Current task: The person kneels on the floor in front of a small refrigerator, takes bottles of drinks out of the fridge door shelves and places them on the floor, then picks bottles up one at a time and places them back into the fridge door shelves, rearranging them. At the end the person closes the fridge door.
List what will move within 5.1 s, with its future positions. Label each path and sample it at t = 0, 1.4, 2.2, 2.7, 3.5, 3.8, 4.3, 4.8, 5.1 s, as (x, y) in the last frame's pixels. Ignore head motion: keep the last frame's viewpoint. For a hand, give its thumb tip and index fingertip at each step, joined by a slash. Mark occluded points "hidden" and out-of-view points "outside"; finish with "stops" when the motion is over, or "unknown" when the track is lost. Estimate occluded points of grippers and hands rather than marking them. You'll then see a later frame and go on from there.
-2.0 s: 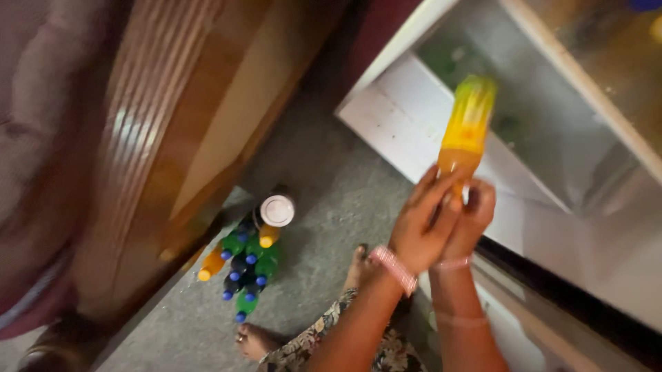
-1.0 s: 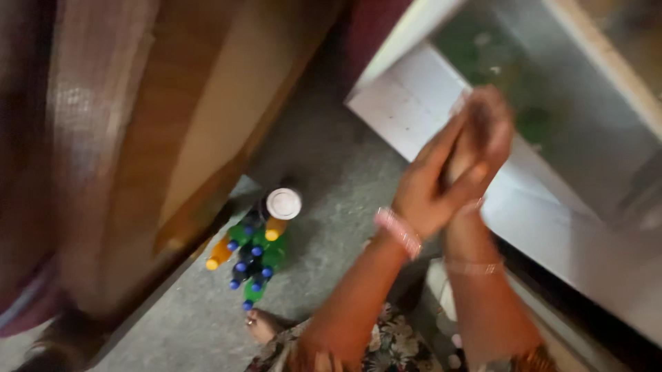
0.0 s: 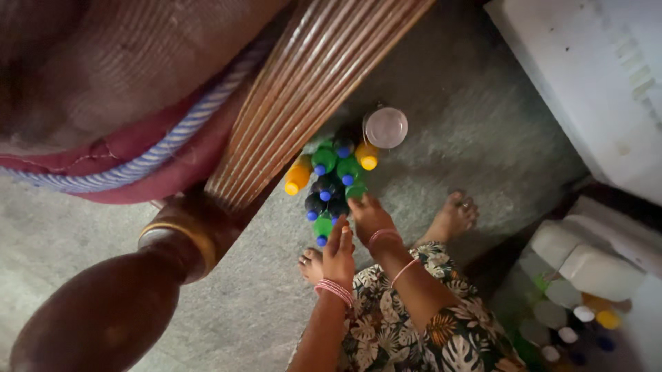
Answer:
orange drink bottle with yellow label: (366, 155) (366, 155) (366, 155) (366, 155) (390, 168) (398, 194) (553, 156) outside hidden
left hand: (346, 231)/(345, 219) outside outside (533, 198)/(514, 172) (383, 206)/(384, 190) (396, 226)/(387, 211) (549, 214)/(524, 171) outside outside
right hand: (356, 217)/(349, 197) outside outside (509, 190)/(509, 162) (388, 185)/(392, 171) (402, 215)/(412, 207) (513, 213)/(526, 211) outside outside

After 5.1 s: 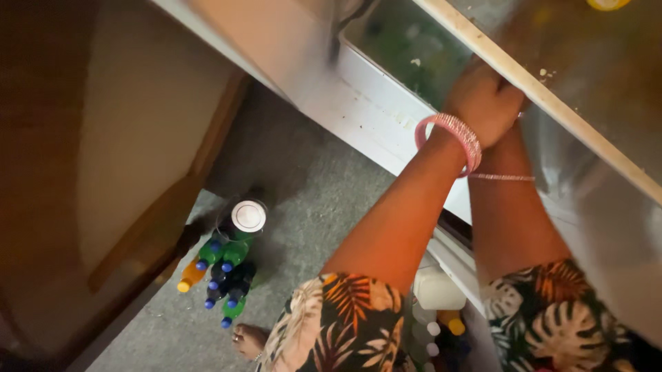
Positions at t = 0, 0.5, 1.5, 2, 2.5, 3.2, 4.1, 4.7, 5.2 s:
green Sprite bottle: (232, 309) (232, 309) (232, 309) (249, 294) (248, 316) (299, 293) (452, 149) hidden hidden
left hand: (516, 80)/(517, 64) (484, 117)/(486, 78) (232, 367)/(227, 348) (233, 347)/(233, 331) (252, 346)/(248, 331) (294, 346)/(287, 305) (445, 200)/(429, 161) (564, 58)/(566, 34) (516, 92)/(507, 61)
right hand: (496, 88)/(480, 83) (501, 74)/(503, 65) (239, 354)/(237, 340) (247, 327)/(244, 304) (253, 336)/(257, 324) (304, 344)/(309, 338) (439, 210)/(452, 206) (564, 32)/(558, 23) (520, 85)/(522, 64)

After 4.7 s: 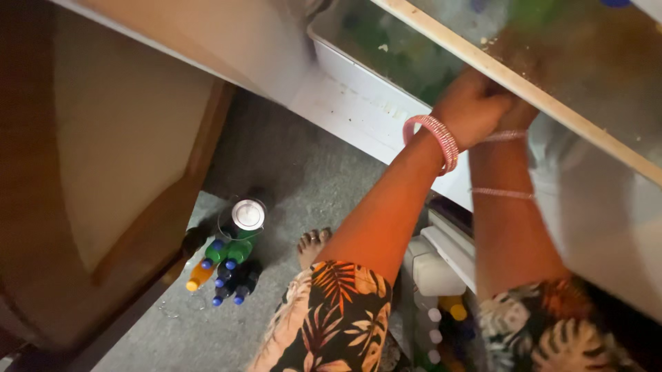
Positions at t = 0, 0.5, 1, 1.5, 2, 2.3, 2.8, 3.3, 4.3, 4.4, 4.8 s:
green Sprite bottle: (238, 252) (238, 252) (238, 252) (253, 247) (299, 251) (337, 213) (493, 108) hidden hidden hidden hidden
dark cola bottle with blue cap: (224, 236) (224, 236) (224, 236) (224, 236) (224, 236) (224, 236) (224, 236) (224, 236) (224, 236) (224, 236) (257, 233)
left hand: (509, 89)/(514, 61) (450, 133)/(443, 99) (248, 289)/(246, 276) (241, 281)/(245, 270) (289, 264)/(288, 260) (337, 238)/(342, 233) (482, 145)/(472, 113) (481, 82)/(486, 77) (261, 289)/(257, 274) (254, 281)/(251, 269) (248, 268)/(248, 258)
right hand: (515, 56)/(509, 47) (464, 118)/(466, 95) (262, 291)/(247, 278) (247, 275)/(242, 264) (292, 283)/(298, 275) (329, 256)/(341, 255) (473, 144)/(488, 155) (519, 46)/(539, 35) (260, 291)/(253, 269) (252, 284)/(241, 263) (247, 267)/(241, 256)

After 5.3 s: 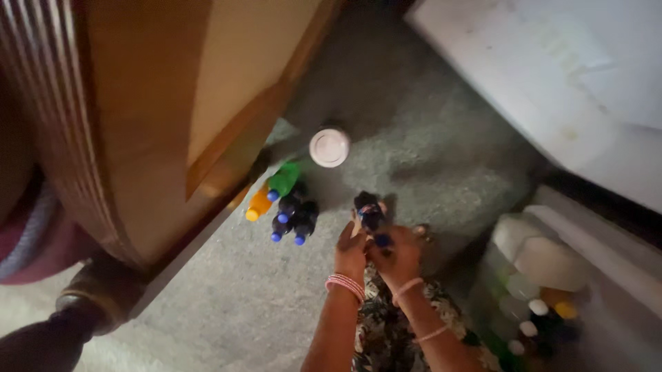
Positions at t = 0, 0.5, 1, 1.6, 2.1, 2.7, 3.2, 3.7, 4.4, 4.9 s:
dark cola bottle with blue cap: (370, 214) (548, 145) outside hidden hidden hidden hidden hidden hidden hidden
dark cola bottle with blue cap: (305, 223) (305, 223) (305, 223) (305, 223) (305, 223) (305, 223) (312, 216) (330, 220) (619, 132) outside
left hand: (364, 234)/(356, 223) (538, 199)/(516, 153) outside outside outside (330, 238)/(324, 219) (298, 244)/(299, 234) (310, 243)/(313, 236) (612, 180)/(598, 140) outside
right hand: (371, 243)/(378, 231) (516, 214)/(539, 214) outside outside outside (364, 237)/(358, 215) (315, 247)/(301, 232) (341, 245)/(335, 234) (595, 200)/(601, 203) outside

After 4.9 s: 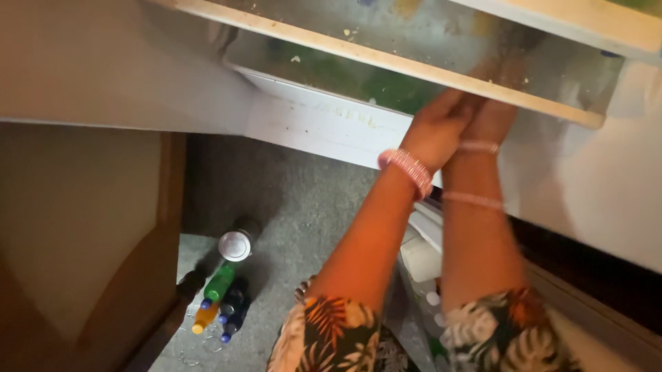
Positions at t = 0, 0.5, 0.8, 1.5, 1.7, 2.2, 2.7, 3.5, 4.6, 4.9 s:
dark cola bottle with blue cap: (232, 305) (232, 305) (232, 305) (243, 303) (246, 296) (273, 292) (303, 202) (327, 52) (312, 44) (312, 44)
left hand: (465, 111)/(473, 85) (435, 139)/(437, 111) (349, 254)/(351, 233) (244, 335)/(247, 322) (245, 331)/(250, 319) (269, 316)/(272, 303) (309, 249)/(295, 216) (318, 122)/(296, 88) (252, 256)/(234, 231) (241, 262)/(222, 239)
right hand: (493, 73)/(490, 70) (462, 84)/(491, 66) (359, 220)/(365, 208) (248, 327)/(240, 316) (255, 317)/(248, 306) (295, 299)/(295, 300) (330, 245)/(330, 239) (347, 72)/(368, 46) (320, 112)/(314, 69) (298, 139)/(291, 97)

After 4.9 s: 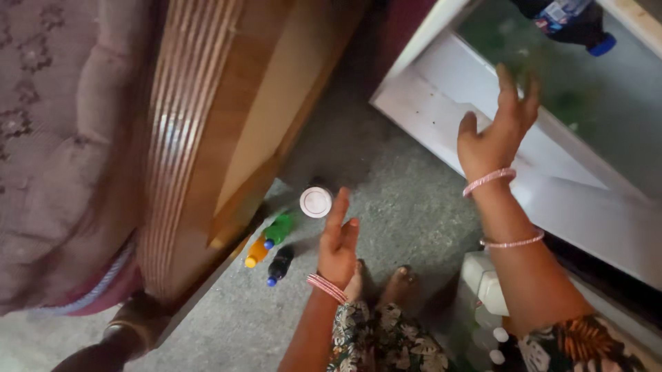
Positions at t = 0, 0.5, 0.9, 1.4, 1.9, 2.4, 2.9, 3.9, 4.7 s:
dark cola bottle with blue cap: (279, 265) (279, 265) (279, 265) (288, 254) (334, 273) (493, 201) (629, 113) (654, 121) hidden
left hand: (355, 223)/(342, 192) (324, 248)/(313, 223) (284, 292)/(280, 280) (287, 287)/(281, 273) (340, 289)/(331, 261) (486, 216)/(479, 188) (590, 140)/(597, 94) (490, 186)/(487, 158) (271, 265)/(254, 256)
right hand: (470, 117)/(502, 70) (422, 188)/(436, 154) (307, 286)/(293, 270) (296, 280)/(285, 271) (329, 296)/(326, 282) (494, 222)/(510, 188) (618, 118)/(639, 95) (571, 170)/(620, 149) (284, 252)/(273, 240)

